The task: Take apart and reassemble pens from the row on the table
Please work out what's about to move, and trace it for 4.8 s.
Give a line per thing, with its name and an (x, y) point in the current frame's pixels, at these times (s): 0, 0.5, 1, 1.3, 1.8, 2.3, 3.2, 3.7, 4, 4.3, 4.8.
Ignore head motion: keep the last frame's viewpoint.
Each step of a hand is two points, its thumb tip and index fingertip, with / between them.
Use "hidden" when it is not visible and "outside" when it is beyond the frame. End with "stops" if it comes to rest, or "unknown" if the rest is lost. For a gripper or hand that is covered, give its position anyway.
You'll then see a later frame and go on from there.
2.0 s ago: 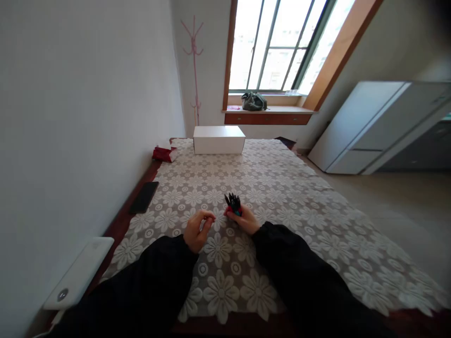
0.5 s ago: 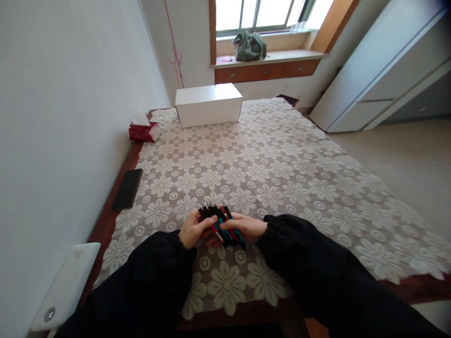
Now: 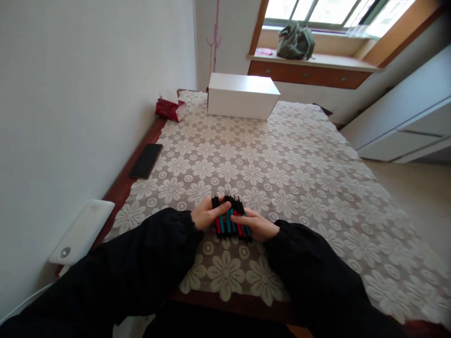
bunch of teal, red and black pens: (230, 219) (235, 225) (236, 228) (234, 232) (234, 231) (234, 225) (198, 170) (204, 161) (207, 172) stops
left hand: (234, 205)/(239, 207) (236, 211)/(238, 208) (238, 215)/(243, 211) (240, 222)/(250, 216) (244, 241)/(252, 232) (240, 229)/(246, 229) (193, 173)/(201, 165) (203, 163)/(206, 155) (214, 181)/(208, 154) (217, 183)/(208, 153) (220, 184)/(217, 160)
right hand: (230, 219)/(220, 217) (229, 219)/(220, 222) (229, 227)/(221, 224) (228, 231)/(224, 232) (226, 243)/(216, 236) (222, 241)/(213, 228) (231, 208)/(228, 202) (230, 210)/(229, 199) (230, 211)/(229, 199) (230, 211)/(228, 199) (229, 211)/(226, 202)

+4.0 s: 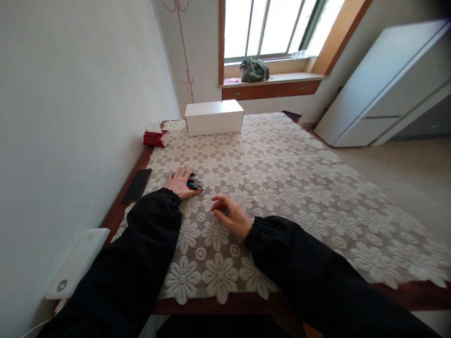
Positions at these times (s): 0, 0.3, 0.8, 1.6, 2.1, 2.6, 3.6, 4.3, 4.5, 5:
bunch of teal, red and black pens: (190, 183) (191, 184) (187, 183) (180, 180) stops
red pen barrel: hidden hidden hidden hidden hidden (176, 198) (176, 198) (177, 194) (173, 191) (175, 187)
left hand: (202, 191)/(193, 169) (205, 192)/(193, 168) (206, 193)/(201, 172) (212, 184)/(205, 169) (208, 180)/(210, 168) (224, 180)/(215, 169) (221, 184)/(211, 173) (179, 207)/(185, 206) (176, 204)/(182, 202) (178, 197)/(186, 194)
right hand: (216, 213)/(212, 203) (215, 214)/(212, 203) (215, 214)/(211, 206) (213, 214)/(210, 210) (213, 214)/(210, 212) (214, 217)/(211, 219) stops

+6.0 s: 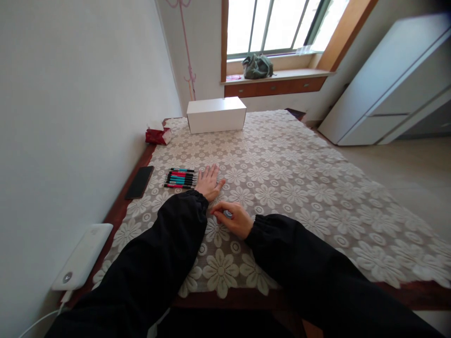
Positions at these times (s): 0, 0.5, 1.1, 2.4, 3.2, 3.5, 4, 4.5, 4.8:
red pen barrel: (176, 186) (176, 186) (176, 186) (220, 198) (220, 211) (220, 210) (223, 212) (222, 215) (222, 212)
black pen grip section: (187, 187) (187, 187) (187, 187) (207, 193) (210, 211) (211, 211) (211, 214) (209, 217) (213, 214)
left hand: (224, 180)/(219, 167) (224, 182)/(218, 167) (223, 181)/(217, 169) (216, 197)/(208, 194) (216, 216)/(214, 216) (216, 214)/(216, 213) (218, 219)/(217, 212) stops
right hand: (215, 214)/(212, 217) (214, 214)/(212, 216) (215, 214)/(212, 216) (222, 201)/(221, 198) (227, 214)/(228, 220) (227, 213)/(226, 213) (226, 216)/(225, 215) (225, 218)/(223, 216) (223, 216)/(221, 216)

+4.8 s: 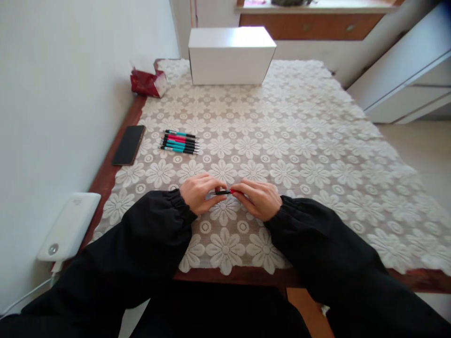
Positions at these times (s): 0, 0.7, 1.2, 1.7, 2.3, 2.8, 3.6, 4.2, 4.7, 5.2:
red pen barrel: (235, 192) (236, 191) (243, 184) (253, 177) (266, 169) (266, 169) (248, 178) (245, 181) (243, 183) (247, 182)
black pen grip section: (222, 192) (225, 191) (215, 180) (217, 184) (218, 182) (214, 176) (214, 178) (218, 177) stops
thin white pen refill: hidden hidden (230, 181) (233, 185) (234, 182) (234, 188) (241, 192) stops
left hand: (227, 199)/(226, 190) (222, 192)/(218, 198) (214, 182)/(215, 183) (217, 186)/(219, 185) (213, 183)/(217, 182) (221, 193)/(220, 190) (203, 180)/(211, 181) (216, 189)/(216, 189) (215, 190)/(216, 189) (212, 190)/(217, 189)
right hand: (233, 194)/(229, 193) (233, 193)/(231, 196) (243, 186)/(237, 185) (248, 180)/(238, 174) (242, 181)/(241, 186) (237, 188)/(237, 191) (248, 179)/(247, 180) (245, 182)/(242, 183) (250, 181)/(240, 184) (251, 181)/(244, 182)

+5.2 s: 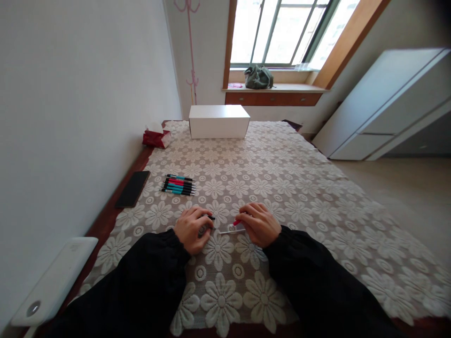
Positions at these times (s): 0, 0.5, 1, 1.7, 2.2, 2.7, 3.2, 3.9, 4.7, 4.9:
left hand: (207, 230)/(212, 229) (200, 224)/(209, 226) (200, 222)/(209, 228) (198, 223)/(205, 229) (201, 226)/(207, 228) (201, 227)/(207, 224) (211, 230)/(211, 230) (214, 230)/(213, 231) stops
right hand: (243, 220)/(236, 221) (241, 218)/(235, 217) (235, 222)/(234, 224) (239, 216)/(238, 219) (239, 224)/(237, 227) (246, 213)/(243, 217) (237, 229)/(239, 230) (232, 229)/(235, 231) (233, 225)/(232, 226) (237, 221)/(237, 223)

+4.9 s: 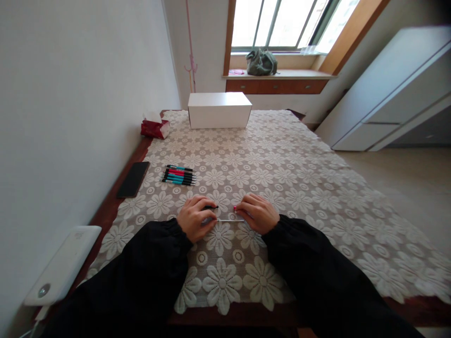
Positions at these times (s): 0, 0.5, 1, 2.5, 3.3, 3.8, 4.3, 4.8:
red pen barrel: (237, 207) (237, 207) (237, 207) (252, 210) (231, 221) stops
black pen grip section: (213, 207) (213, 207) (213, 207) (213, 207) (213, 207) (213, 207) (213, 207) (205, 211)
thin white pen refill: (229, 221) (229, 221) (230, 220) (228, 219) (221, 221) stops
left hand: (216, 220)/(216, 221) (215, 219)/(214, 220) (216, 219)/(214, 221) (214, 219)/(213, 221) (217, 220)/(216, 222) (218, 220)/(217, 222) (216, 216)/(217, 217) (201, 211)/(203, 210)
right hand: (237, 210)/(237, 213) (247, 215)/(247, 218) (244, 220)/(244, 221) (250, 211)/(250, 213) (228, 223)/(229, 224) (227, 220)/(227, 222) stops

